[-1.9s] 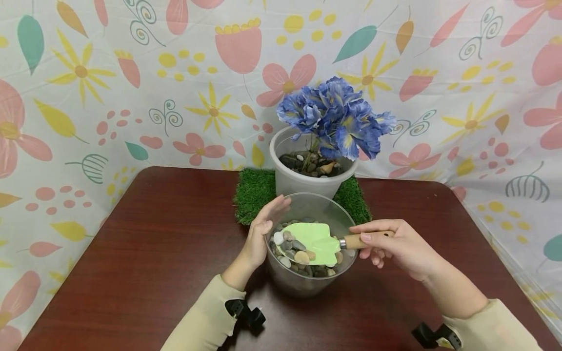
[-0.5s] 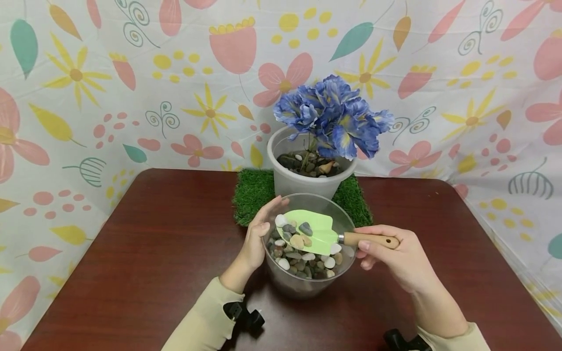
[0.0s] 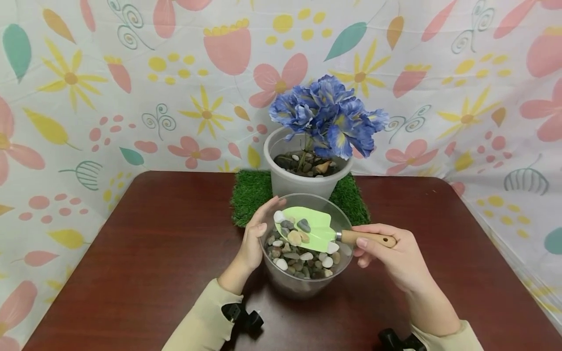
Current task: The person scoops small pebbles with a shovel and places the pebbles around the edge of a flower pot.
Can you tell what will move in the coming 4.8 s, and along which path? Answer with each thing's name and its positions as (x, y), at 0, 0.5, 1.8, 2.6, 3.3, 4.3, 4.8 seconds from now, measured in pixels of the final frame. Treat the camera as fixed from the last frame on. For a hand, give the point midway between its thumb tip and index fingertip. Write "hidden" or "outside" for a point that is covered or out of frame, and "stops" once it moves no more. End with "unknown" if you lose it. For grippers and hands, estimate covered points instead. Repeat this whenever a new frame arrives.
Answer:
green hand shovel with wooden handle: (327, 234) (329, 229) (329, 220) (331, 212) (334, 201) (332, 186) (332, 184)
scoopful of small pebbles: (293, 228) (296, 222) (296, 212) (299, 203) (301, 191) (302, 176) (301, 175)
right hand: (365, 237) (367, 233) (368, 223) (370, 215) (372, 204) (369, 189) (368, 186)

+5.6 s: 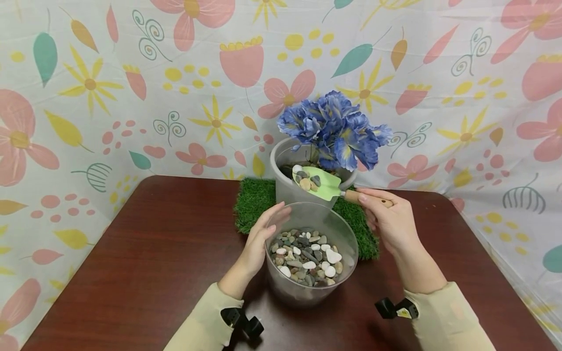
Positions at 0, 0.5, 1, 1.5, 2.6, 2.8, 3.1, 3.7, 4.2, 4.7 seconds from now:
right hand: (366, 193) (366, 190) (365, 189) (366, 188) (373, 189) (370, 189) (368, 195) (365, 205) (360, 217) (354, 222)

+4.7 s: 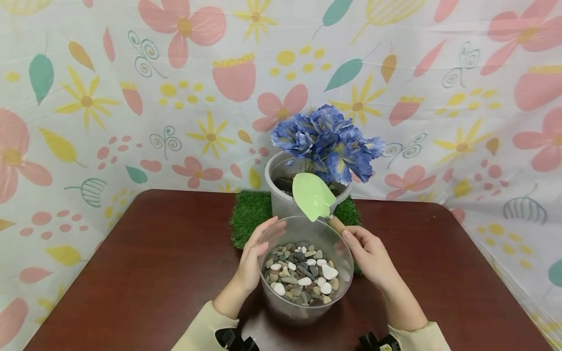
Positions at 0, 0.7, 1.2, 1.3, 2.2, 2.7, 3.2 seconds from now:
green hand shovel with wooden handle: (322, 209) (336, 217) (345, 223) (346, 224) (355, 239) (358, 251) hidden
right hand: (350, 235) (354, 249) (358, 252) (359, 252) (369, 269) (371, 277) unknown

